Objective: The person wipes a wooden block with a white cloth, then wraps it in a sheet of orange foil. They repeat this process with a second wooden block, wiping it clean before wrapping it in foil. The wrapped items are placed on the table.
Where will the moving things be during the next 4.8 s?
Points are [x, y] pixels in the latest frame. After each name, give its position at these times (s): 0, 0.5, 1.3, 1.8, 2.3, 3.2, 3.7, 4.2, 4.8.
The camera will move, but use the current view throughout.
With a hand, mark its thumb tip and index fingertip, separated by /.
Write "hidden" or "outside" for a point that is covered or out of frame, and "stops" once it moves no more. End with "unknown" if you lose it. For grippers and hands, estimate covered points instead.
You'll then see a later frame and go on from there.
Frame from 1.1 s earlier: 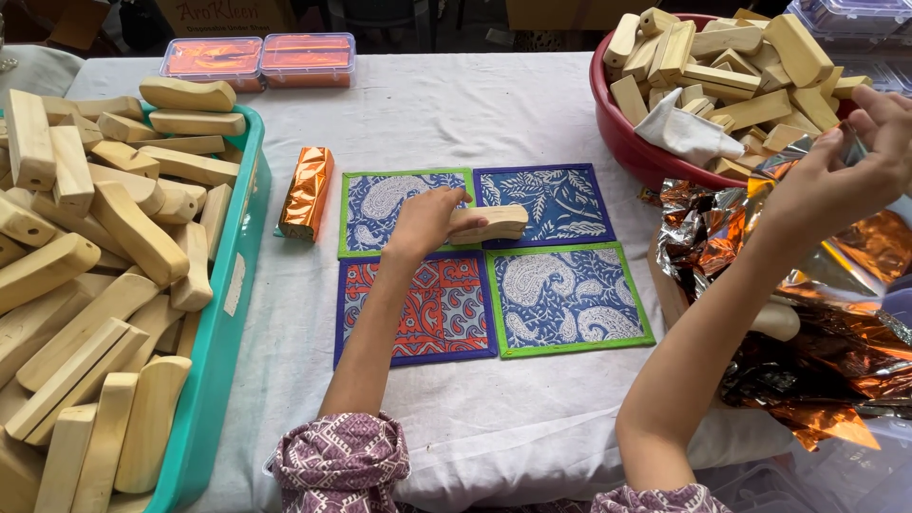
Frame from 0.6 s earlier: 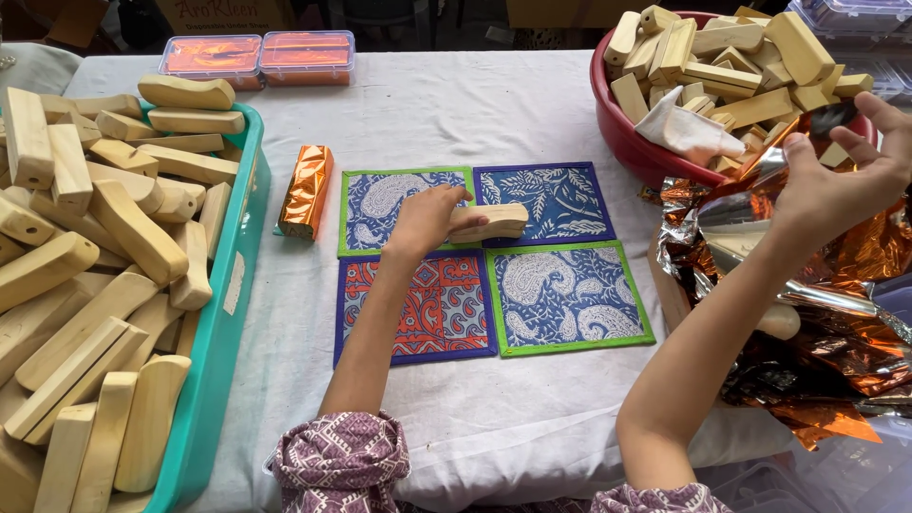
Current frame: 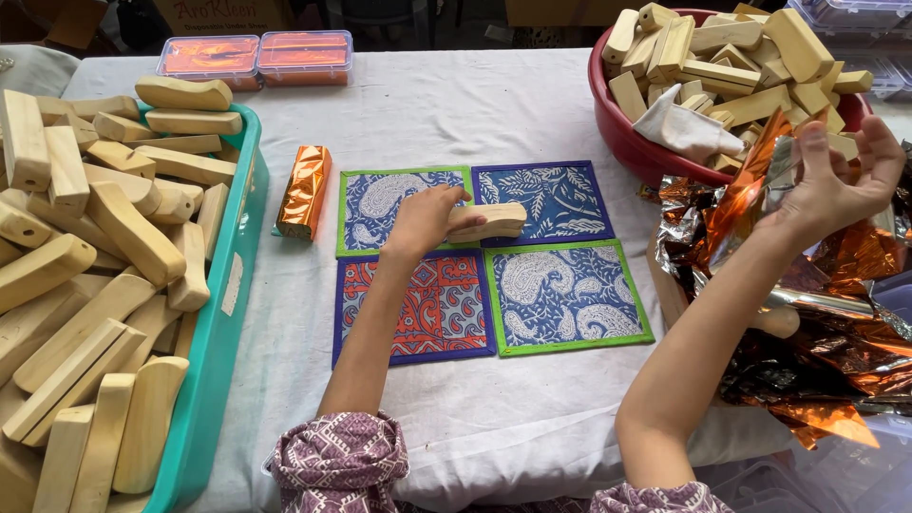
pale wooden block: [487, 219] [486, 220] [486, 222] [478, 221] [478, 221] [528, 185] [556, 165] [499, 267] [496, 252]
orange and silver foil sheet: [758, 178] [753, 172] [789, 170] [574, 163] [498, 155] [464, 199] [481, 238] [487, 228] [470, 216]
left hand: [488, 225]/[464, 202] [487, 225]/[463, 202] [498, 208]/[480, 181] [559, 208]/[527, 121] [471, 157]/[443, 125] [446, 169]/[394, 143] [471, 220]/[453, 199] [474, 207]/[470, 192] [498, 266]/[495, 207]
right hand: [811, 122]/[862, 125] [854, 136]/[900, 131] [854, 123]/[899, 137] [567, 124]/[597, 71] [559, 118]/[573, 86] [518, 226]/[519, 214] [576, 199]/[577, 160] [529, 271]/[513, 245] [521, 255]/[504, 224]

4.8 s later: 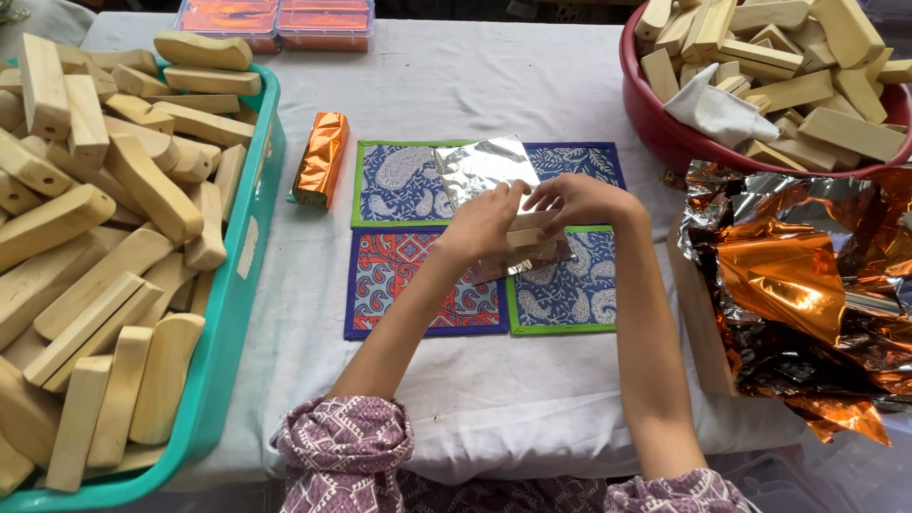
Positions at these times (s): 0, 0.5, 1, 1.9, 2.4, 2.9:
orange and silver foil sheet: [497, 197] [497, 197] [500, 193] [500, 189] [509, 194] [511, 212]
left hand: [522, 250]/[522, 189] [511, 252]/[498, 195] [531, 280]/[510, 267] [534, 260]/[516, 238] [508, 240]/[504, 223] [501, 230]/[491, 229]
right hand: [546, 240]/[529, 207] [542, 246]/[531, 206] [549, 246]/[533, 206] [541, 250]/[523, 207] [538, 250]/[530, 213] [533, 231]/[536, 239]

